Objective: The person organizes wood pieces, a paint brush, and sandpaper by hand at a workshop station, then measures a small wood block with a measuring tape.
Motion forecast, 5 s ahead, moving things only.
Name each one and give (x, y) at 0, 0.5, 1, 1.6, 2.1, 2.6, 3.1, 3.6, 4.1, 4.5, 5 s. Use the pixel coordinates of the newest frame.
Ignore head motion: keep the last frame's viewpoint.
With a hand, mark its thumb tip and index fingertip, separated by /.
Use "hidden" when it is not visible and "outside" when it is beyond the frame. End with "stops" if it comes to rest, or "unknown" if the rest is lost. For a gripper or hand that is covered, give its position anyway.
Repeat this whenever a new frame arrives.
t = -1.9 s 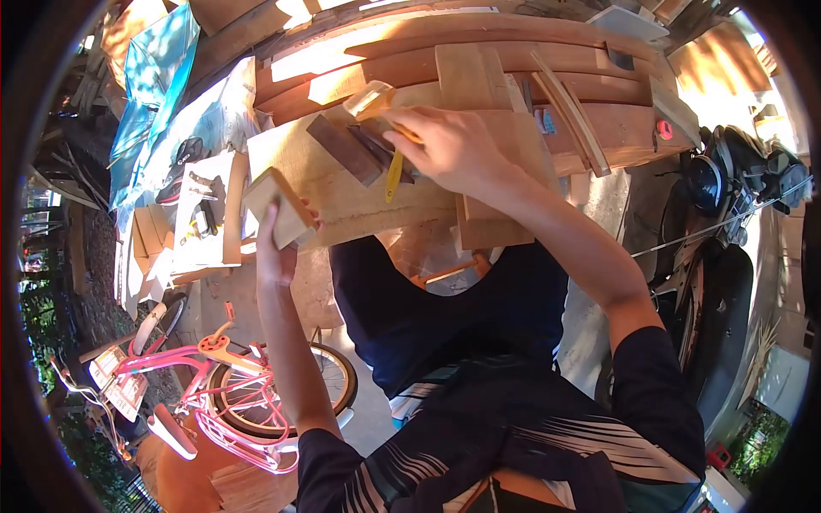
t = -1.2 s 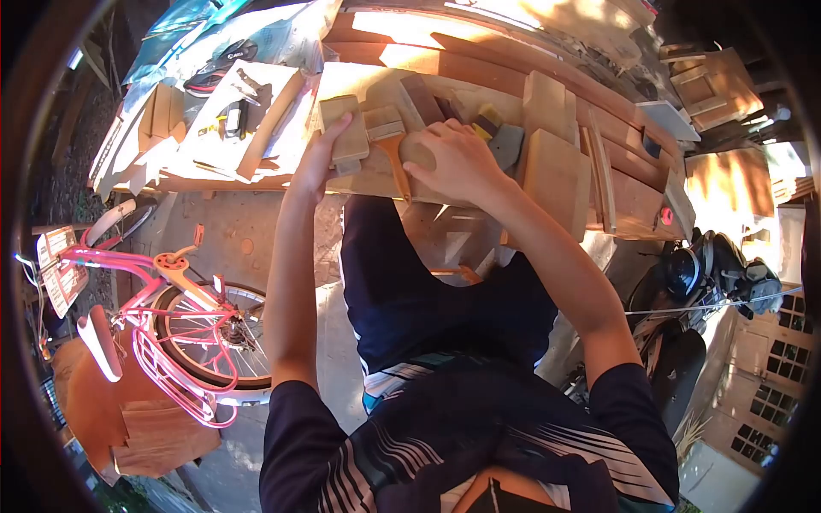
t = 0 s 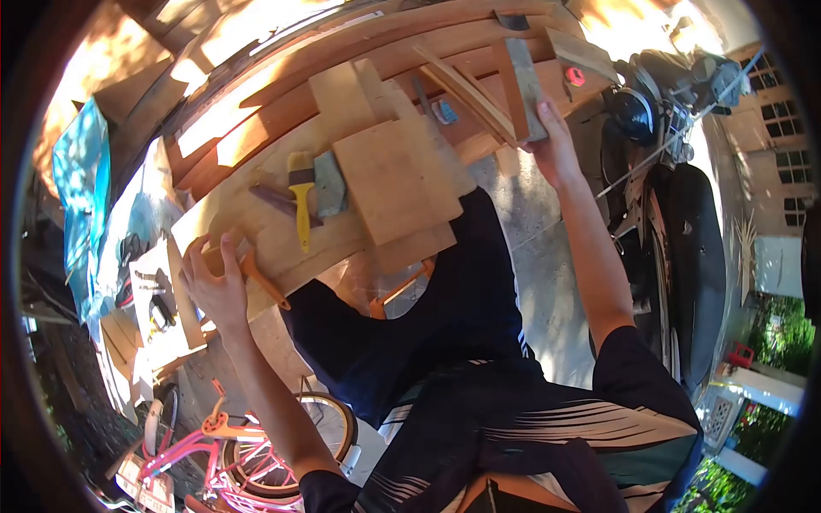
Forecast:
dark rectangular sanding block: (522, 90) (544, 96) (525, 84) stops
yellow brush and sandpaper bunch: (304, 190) (304, 190) (291, 177) (287, 177) (214, 148) (473, 50) (473, 85) (519, 79) (501, 81) stops
long metal file: (425, 100) (425, 100) (425, 100) (425, 100) (443, 114) (557, 90) (547, 86) stops
left hand: (229, 240)/(204, 234) (330, 205)/(303, 166) (318, 199)/(287, 177) (308, 193)/(260, 182) (242, 154)/(219, 152) (510, 58)/(507, 58) (502, 98)/(491, 94) (565, 94)/(541, 75) (344, 228)/(318, 221) (319, 241)/(297, 241) (278, 279)/(250, 280)
right hand: (541, 100)/(527, 90) (531, 101)/(550, 91) (524, 90)/(540, 82) (440, 157)/(449, 165) (445, 156)/(447, 160) (555, 109)/(551, 113) (548, 110)/(546, 115) (559, 103)/(564, 105) (510, 131)/(518, 121) (416, 179)/(423, 165) (395, 219)/(412, 162)

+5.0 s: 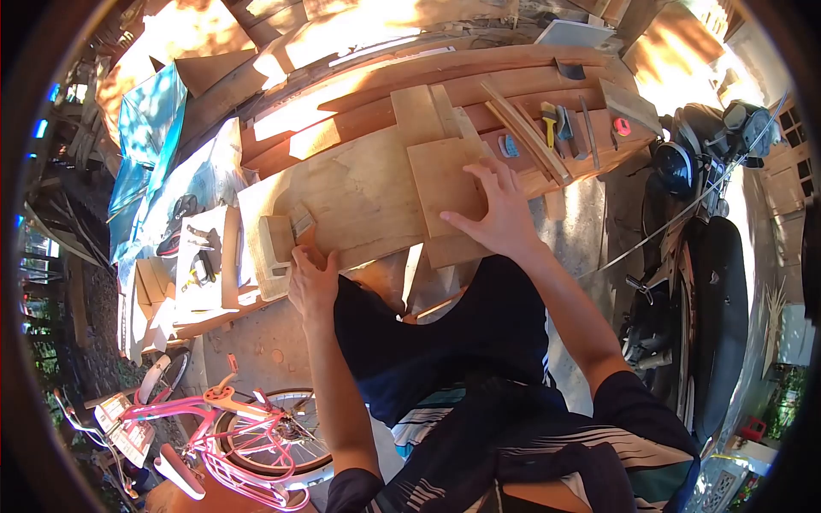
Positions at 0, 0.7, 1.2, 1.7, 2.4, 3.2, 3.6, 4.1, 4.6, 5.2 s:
stack of short wide wood boards: (452, 186) (449, 183) (447, 177) (363, 255) (354, 274) (328, 303) (342, 290) (322, 304) (369, 236) (358, 265)
stack of long wood planks: (425, 122) (425, 122) (425, 122) (425, 122) (435, 165) (419, 155) (428, 153) (418, 192) (447, 177) (447, 177)
left hand: (332, 256)/(306, 250) (330, 254)/(303, 244) (333, 260)/(307, 253) (331, 271)/(340, 251) (327, 292)/(329, 275) (297, 324)/(306, 301) (311, 310)/(322, 289) (290, 328)/(297, 305) (329, 255)/(343, 232) (320, 282)/(333, 259)
right hand: (451, 214)/(472, 169) (436, 226)/(447, 163) (445, 219)/(447, 165) (385, 307)/(368, 249) (419, 212)/(428, 165) (474, 181)/(436, 159) (444, 179)/(430, 127) (461, 206)/(428, 168) (444, 209)/(453, 203) (482, 206)/(476, 176)

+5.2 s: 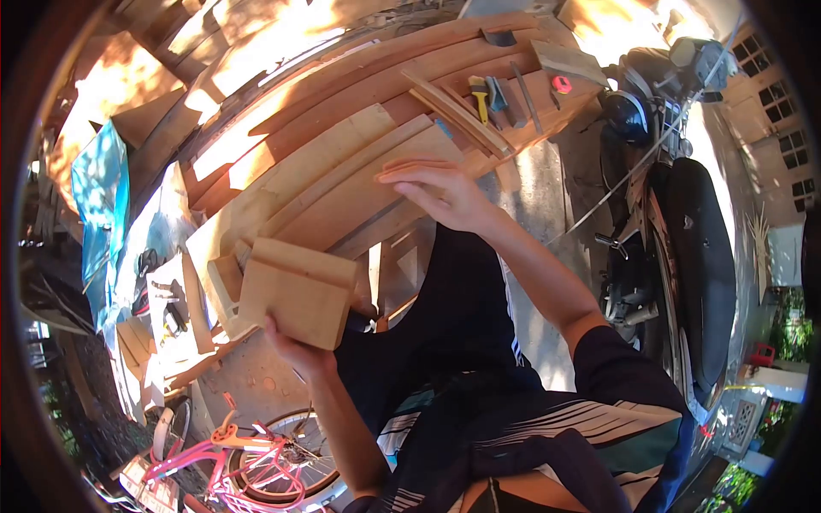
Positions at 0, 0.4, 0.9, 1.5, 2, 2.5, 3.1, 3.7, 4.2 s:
small wood block: (226, 277) (226, 277) (226, 277) (226, 277) (226, 277) (226, 277) (226, 277) (224, 281) (192, 333)
orange-handled paint brush: (244, 269) (244, 269) (244, 269) (244, 269) (244, 269) (244, 269) (244, 269) (247, 271) (311, 203)
stack of short wide wood boards: (298, 292) (285, 314) (293, 284) (293, 240) (299, 231) (304, 228) (324, 196) stops
stack of long wood planks: (359, 190) (360, 191) (408, 135) (548, 90) (539, 94) (532, 85) stops
left hand: (264, 319)/(274, 291) (258, 342)/(262, 318) (259, 300)/(271, 277) (266, 256)/(273, 246) (271, 248)/(278, 238) (283, 238)/(293, 240) (313, 247)/(335, 246) (244, 290)/(220, 304) (202, 337)/(203, 346)
right hand: (396, 210)/(382, 181) (383, 221)/(329, 176) (426, 167)/(403, 101) (535, 90)/(565, 82) (524, 95)/(549, 84) (519, 96)/(538, 77) (397, 186)/(393, 174) (269, 313)/(262, 285) (347, 228)/(345, 219)

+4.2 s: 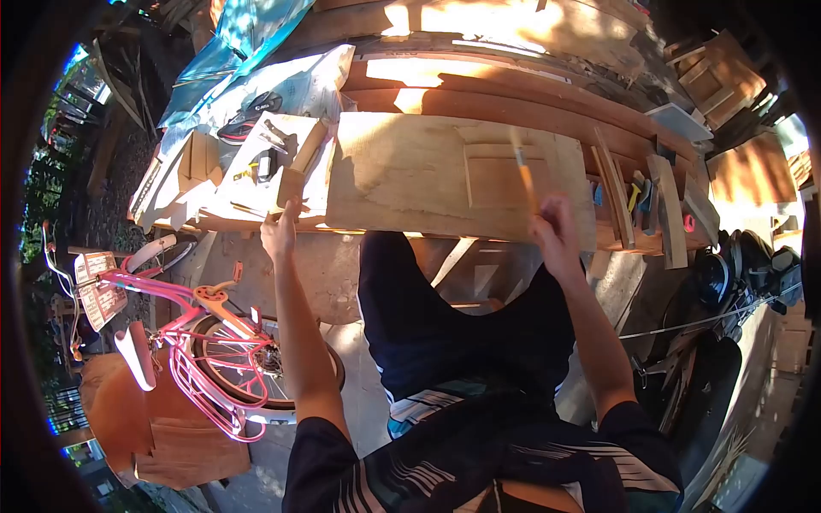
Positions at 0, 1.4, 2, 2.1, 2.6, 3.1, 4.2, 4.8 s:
orange-handled paint brush: (526, 177) (585, 188) (588, 192) (588, 192) hidden hidden hidden hidden
yellow measuring tape: (264, 167) (264, 167) (264, 167) (264, 167) (264, 167) (264, 167) (248, 185) (510, 287)
left hand: (296, 201)/(283, 209) (280, 170)/(277, 181) (320, 186)/(317, 162) (322, 186)/(319, 164) (310, 190)/(307, 193) (257, 187)/(242, 183) (238, 176)/(240, 169) (481, 280)/(497, 274)
right hand: (535, 217)/(541, 209) (583, 208)/(588, 199) (598, 209)/(603, 204) (609, 205)/(614, 200) (616, 207)/(615, 201) (607, 205)/(608, 196) (586, 236)/(593, 217) (500, 307)/(510, 269)

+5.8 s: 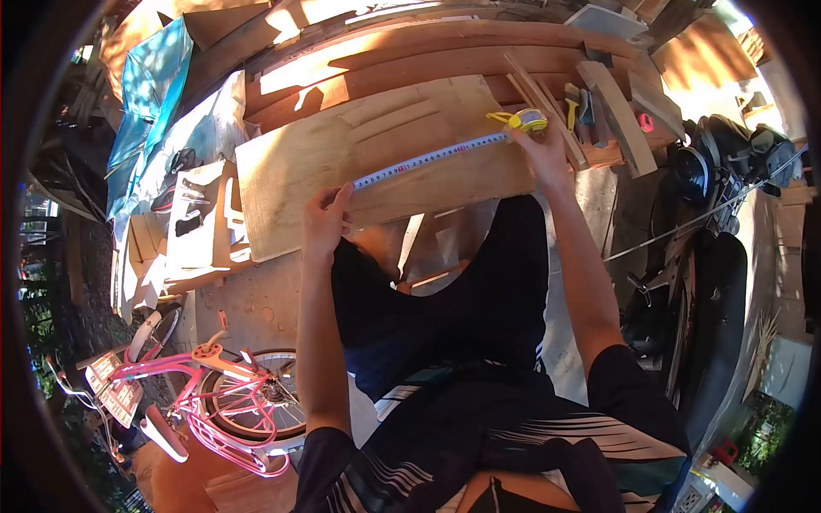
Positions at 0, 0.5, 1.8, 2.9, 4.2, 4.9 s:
yellow measuring tape: (529, 122) (482, 135) (482, 132) (482, 131) stops
left hand: (349, 186)/(348, 194) (369, 182)/(361, 189) (375, 393)/(371, 386) (371, 399)/(365, 389) (358, 389)/(355, 384) (351, 379)/(348, 373)
right hand: (511, 128)/(528, 112) (466, 148)/(486, 119) (466, 151)/(485, 122) (467, 149)/(482, 119) (470, 150)/(486, 120) (471, 144)/(483, 118)

